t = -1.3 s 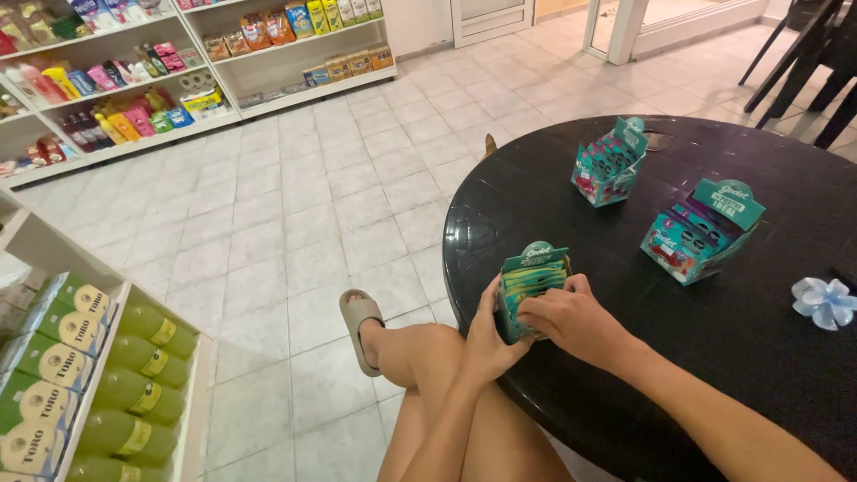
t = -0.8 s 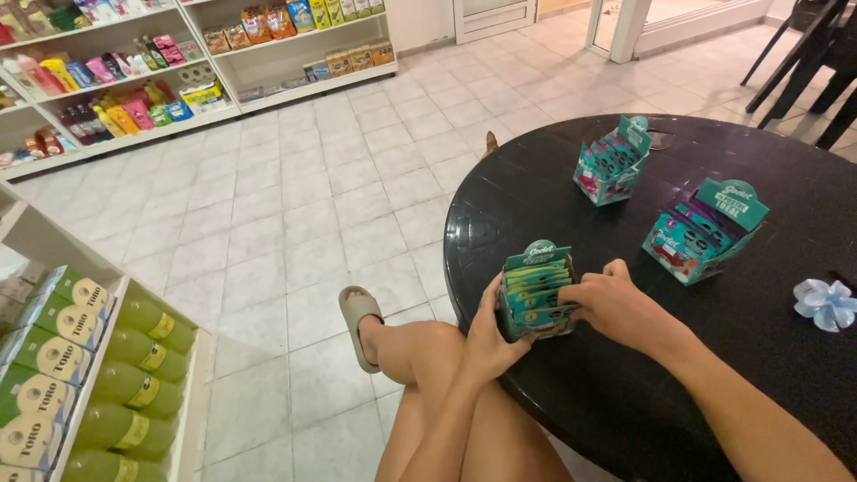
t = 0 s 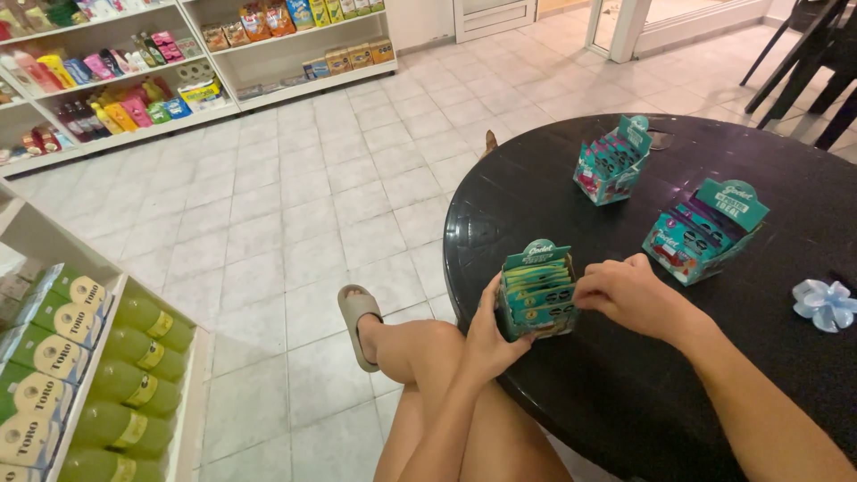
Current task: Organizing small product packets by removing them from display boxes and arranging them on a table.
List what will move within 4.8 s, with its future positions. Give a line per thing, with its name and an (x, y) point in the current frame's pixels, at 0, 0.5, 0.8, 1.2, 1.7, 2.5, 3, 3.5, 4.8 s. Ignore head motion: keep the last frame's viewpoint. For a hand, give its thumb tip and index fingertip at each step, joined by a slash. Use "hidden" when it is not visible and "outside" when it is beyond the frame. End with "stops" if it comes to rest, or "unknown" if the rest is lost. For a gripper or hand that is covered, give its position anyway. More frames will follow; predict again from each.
teal display box of green-yellow packets: (538, 293) (538, 292) (537, 291) (537, 292) (537, 292) (537, 293) (538, 275) (556, 163) (559, 173)
teal display box of purple packets: (702, 234) (702, 234) (702, 234) (702, 234) (702, 234) (702, 234) (702, 234) (702, 234) (585, 250)
left hand: (538, 337)/(505, 269) (541, 336)/(502, 268) (541, 334)/(499, 269) (544, 337)/(499, 270) (536, 334)/(501, 268) (530, 339)/(501, 271) (532, 328)/(485, 268) (518, 307)/(494, 260) (524, 324)/(501, 281)
right hand: (584, 304)/(575, 301) (553, 340)/(545, 268) (549, 336)/(540, 281) (553, 338)/(542, 284) (552, 336)/(541, 282) (559, 344)/(542, 272) (553, 319)/(547, 269) (540, 195)/(584, 181) (571, 287)/(607, 242)

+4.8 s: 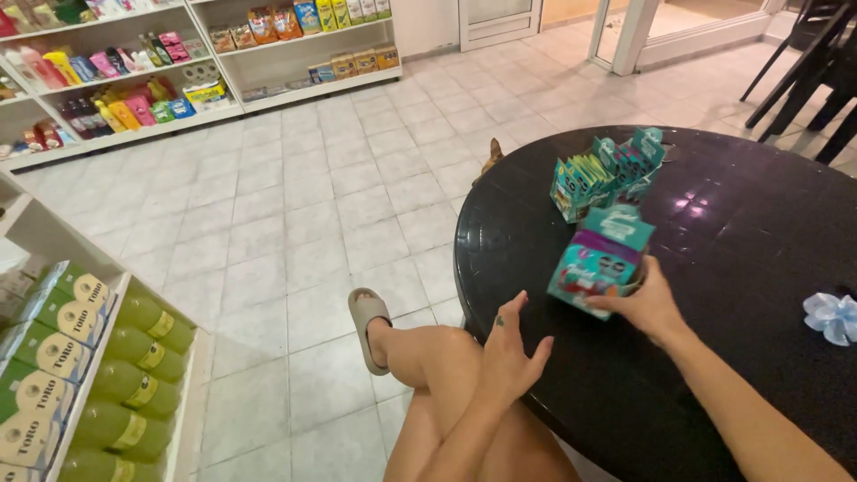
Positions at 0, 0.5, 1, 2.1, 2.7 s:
teal display box of purple packets: (601, 264) (549, 293) stops
purple and teal packets: hidden hidden (550, 312) (560, 331) (583, 356)
left hand: (546, 340)/(523, 295) (527, 321)/(516, 306) (538, 304)/(531, 300) (591, 348)/(574, 324) (585, 362)/(571, 338)
right hand: (594, 302)/(630, 257) (551, 342)/(559, 271) (576, 322)/(593, 306) (585, 331)/(581, 318) (583, 353)/(577, 326)

